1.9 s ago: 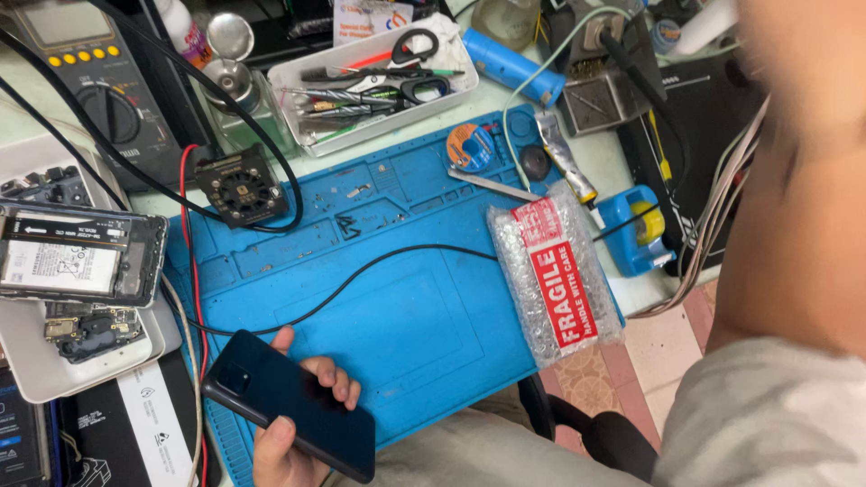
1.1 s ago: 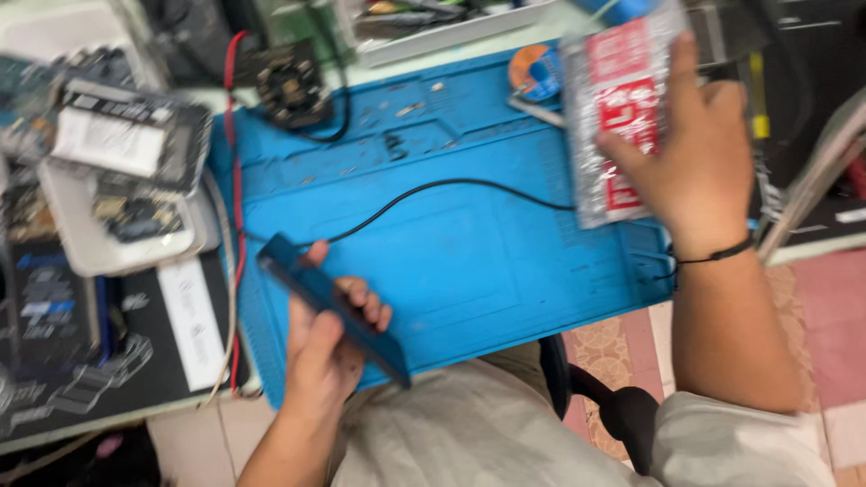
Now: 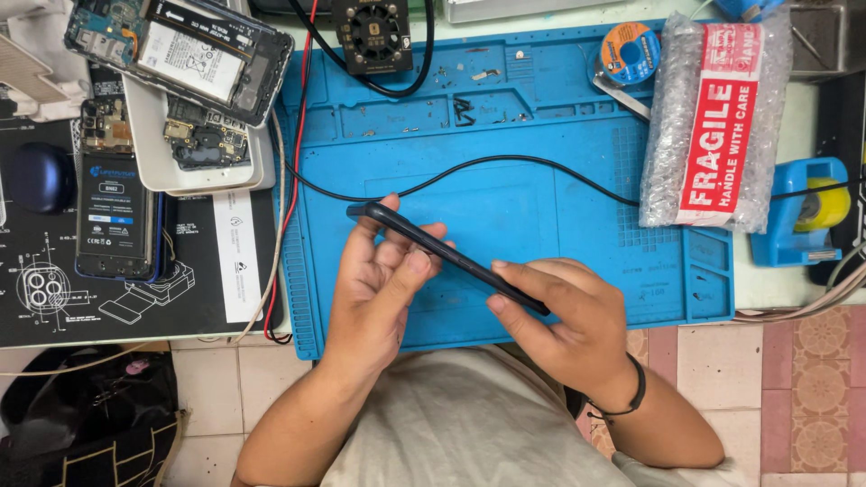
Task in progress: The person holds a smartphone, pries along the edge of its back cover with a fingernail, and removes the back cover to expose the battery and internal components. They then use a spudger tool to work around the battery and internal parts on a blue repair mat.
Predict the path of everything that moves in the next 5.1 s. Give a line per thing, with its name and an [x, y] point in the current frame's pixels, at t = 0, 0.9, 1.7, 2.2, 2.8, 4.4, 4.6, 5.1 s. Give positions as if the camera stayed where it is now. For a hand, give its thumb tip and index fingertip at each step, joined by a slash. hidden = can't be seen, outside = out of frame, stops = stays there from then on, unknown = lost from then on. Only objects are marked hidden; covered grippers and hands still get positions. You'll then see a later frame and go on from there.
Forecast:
black smartphone: [451, 257] [443, 249] [403, 227] [397, 231] [408, 238] [388, 264] stops
bubble wrap package with red FRAGILE label: [713, 124] [713, 124] [713, 124] [713, 124] [713, 124] [724, 82] [727, 82] outside
left hand: [416, 259]/[397, 202] [404, 251]/[390, 207] [417, 241]/[409, 205] [425, 255]/[405, 222] [445, 268]/[412, 234] [408, 282]/[390, 227] stops
right hand: [493, 300]/[503, 266] [500, 296]/[511, 239] [476, 298]/[457, 260] [470, 328]/[466, 307] [474, 332]/[479, 314] [632, 156]/[727, 32] [641, 157]/[778, 16] unknown

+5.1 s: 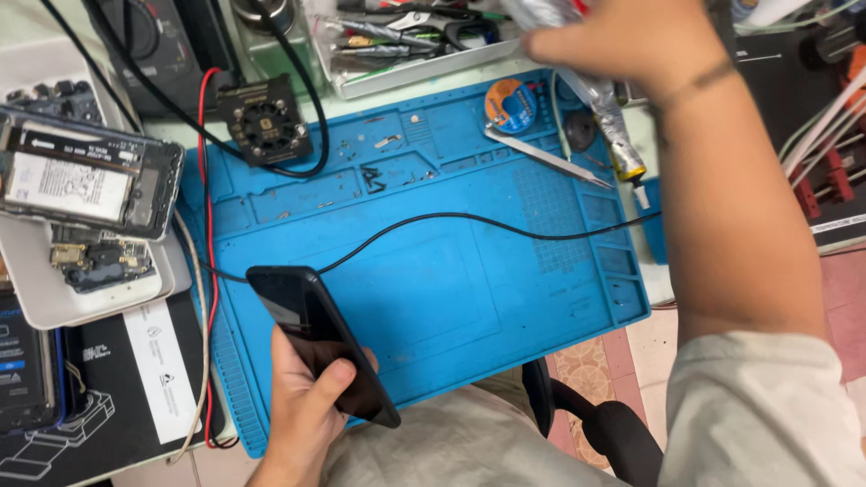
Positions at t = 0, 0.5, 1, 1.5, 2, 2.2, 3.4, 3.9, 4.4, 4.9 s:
black smartphone: [323, 345] [319, 342] [323, 349] [324, 336] [311, 341] [298, 332] [307, 327] [320, 330] [316, 324] [324, 313]
bubble wrap package with red FRAGILE label: [576, 90] outside outside outside outside outside outside outside outside hidden
thin SIM ejector pin: hidden hidden hidden outside [421, 245] [384, 368] hidden hidden hidden hidden
left hand: [345, 365]/[320, 305] [342, 363]/[314, 302] [345, 369]/[314, 307] [350, 354]/[321, 299] [337, 364]/[303, 297] [331, 351]/[291, 298] [334, 336]/[301, 302] [343, 340]/[309, 300] [348, 339]/[311, 303] [364, 332]/[316, 306]

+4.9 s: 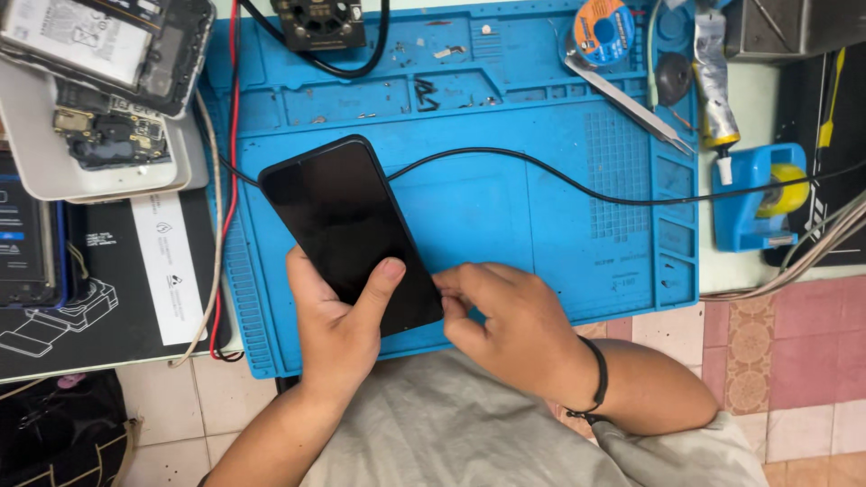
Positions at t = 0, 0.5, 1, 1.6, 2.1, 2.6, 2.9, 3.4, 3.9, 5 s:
black smartphone: [352, 237] [364, 231] [360, 229] [344, 241] [341, 244] [340, 248] [343, 248] [349, 251] [347, 250] [393, 265]
SIM card tray: hidden hidden [462, 276] [554, 116] stops
left hand: [393, 266]/[343, 229] [396, 249]/[359, 218] [390, 246]/[354, 212] [376, 274]/[342, 231] [373, 282]/[337, 223] [383, 288]/[340, 235] [389, 290]/[345, 241] [398, 295]/[349, 241] [395, 295]/[347, 243] [423, 328]/[380, 254]
right hand: [454, 300]/[450, 281] [450, 292]/[443, 276] [481, 273]/[458, 263] [571, 113]/[594, 108] [571, 124]/[595, 121] [432, 340]/[425, 309] [434, 342]/[428, 316] [435, 340]/[433, 318] [434, 341]/[433, 321] [443, 312]/[442, 205]

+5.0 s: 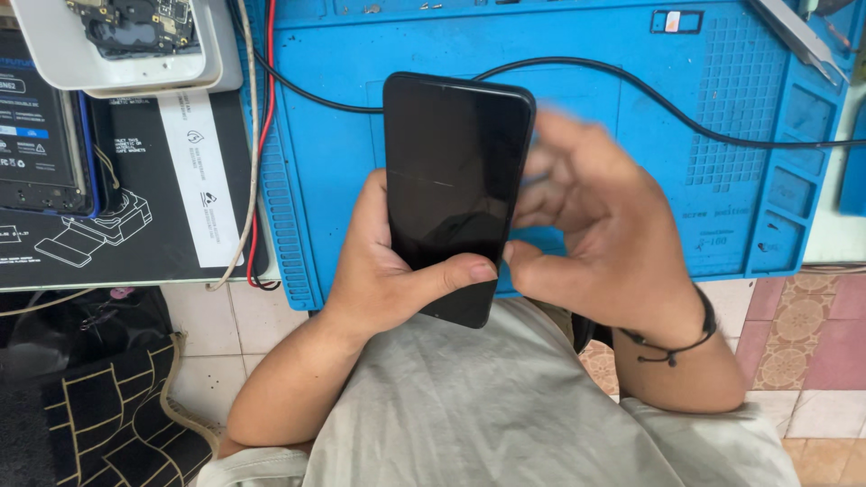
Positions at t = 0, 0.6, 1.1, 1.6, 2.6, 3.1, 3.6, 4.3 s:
black smartphone: [453, 196] [492, 219] [520, 208] [519, 231] [419, 207] [500, 254] [501, 240] hidden
left hand: [483, 272]/[437, 182] [504, 287]/[458, 159] [544, 280]/[490, 96] [526, 290]/[514, 151] [466, 257]/[456, 200] [530, 290]/[529, 239] [511, 265]/[519, 235] [501, 252]/[497, 257]
right hand: [513, 255]/[529, 120] [563, 202]/[595, 124] [592, 234]/[628, 168] [602, 264]/[608, 225] [699, 170]/[699, 172] outside outside outside

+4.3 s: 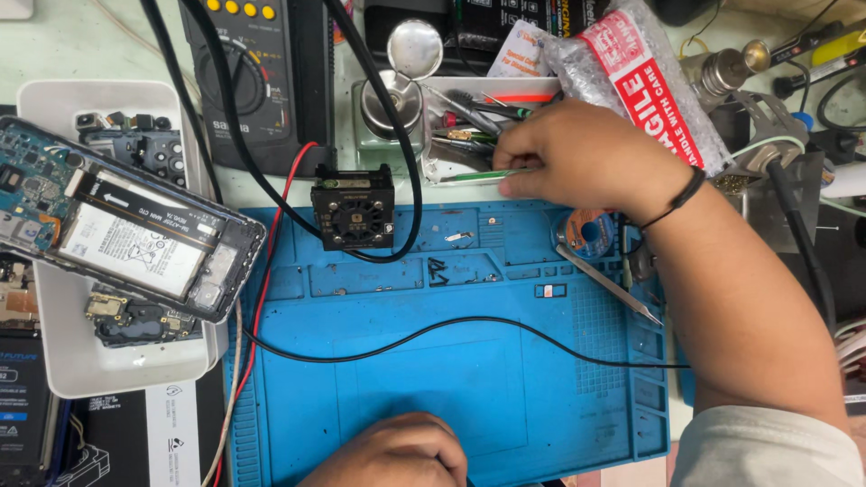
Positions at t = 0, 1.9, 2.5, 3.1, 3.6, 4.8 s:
black smartphone: hidden [445, 474] outside outside outside outside
thin flat metal pry tool: hidden hidden [541, 486] outside outside outside
green and white tube: [476, 176] [492, 201] stops
left hand: outside outside/[462, 465] outside outside outside outside

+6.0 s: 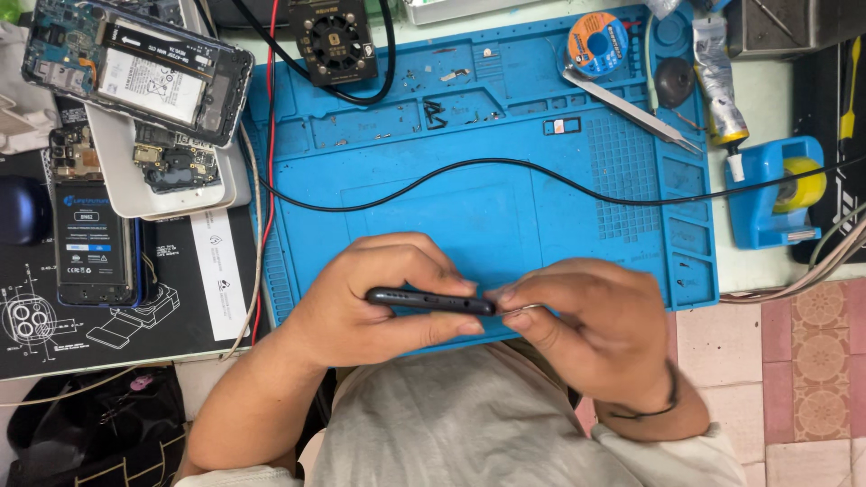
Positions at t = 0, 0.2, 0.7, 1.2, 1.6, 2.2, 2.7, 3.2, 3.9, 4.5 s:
black smartphone: [430, 300] [430, 302] [435, 300] [439, 286] [440, 287] [448, 280] [463, 289] [463, 279] [495, 323] [485, 293]
thin flat metal pry tool: [520, 308] [519, 300] [499, 306] [516, 283] [509, 282] [507, 269] [513, 279] [482, 299] [541, 301] [482, 324]
left hand: [463, 330]/[460, 296] [466, 333]/[461, 298] [470, 326]/[461, 290] [478, 312]/[464, 277] [476, 315]/[464, 281] [486, 309]/[471, 273] [501, 319]/[483, 287] [494, 306]/[477, 281] [516, 352]/[500, 322] [504, 331]/[501, 295]
right hand: [509, 307]/[515, 290] [512, 316]/[517, 298] [502, 296]/[508, 295] [532, 294]/[532, 273] [523, 288]/[529, 271] [526, 271]/[518, 259] [528, 290]/[517, 269] [509, 301]/[494, 281] [538, 310]/[530, 292] [510, 321]/[489, 307]

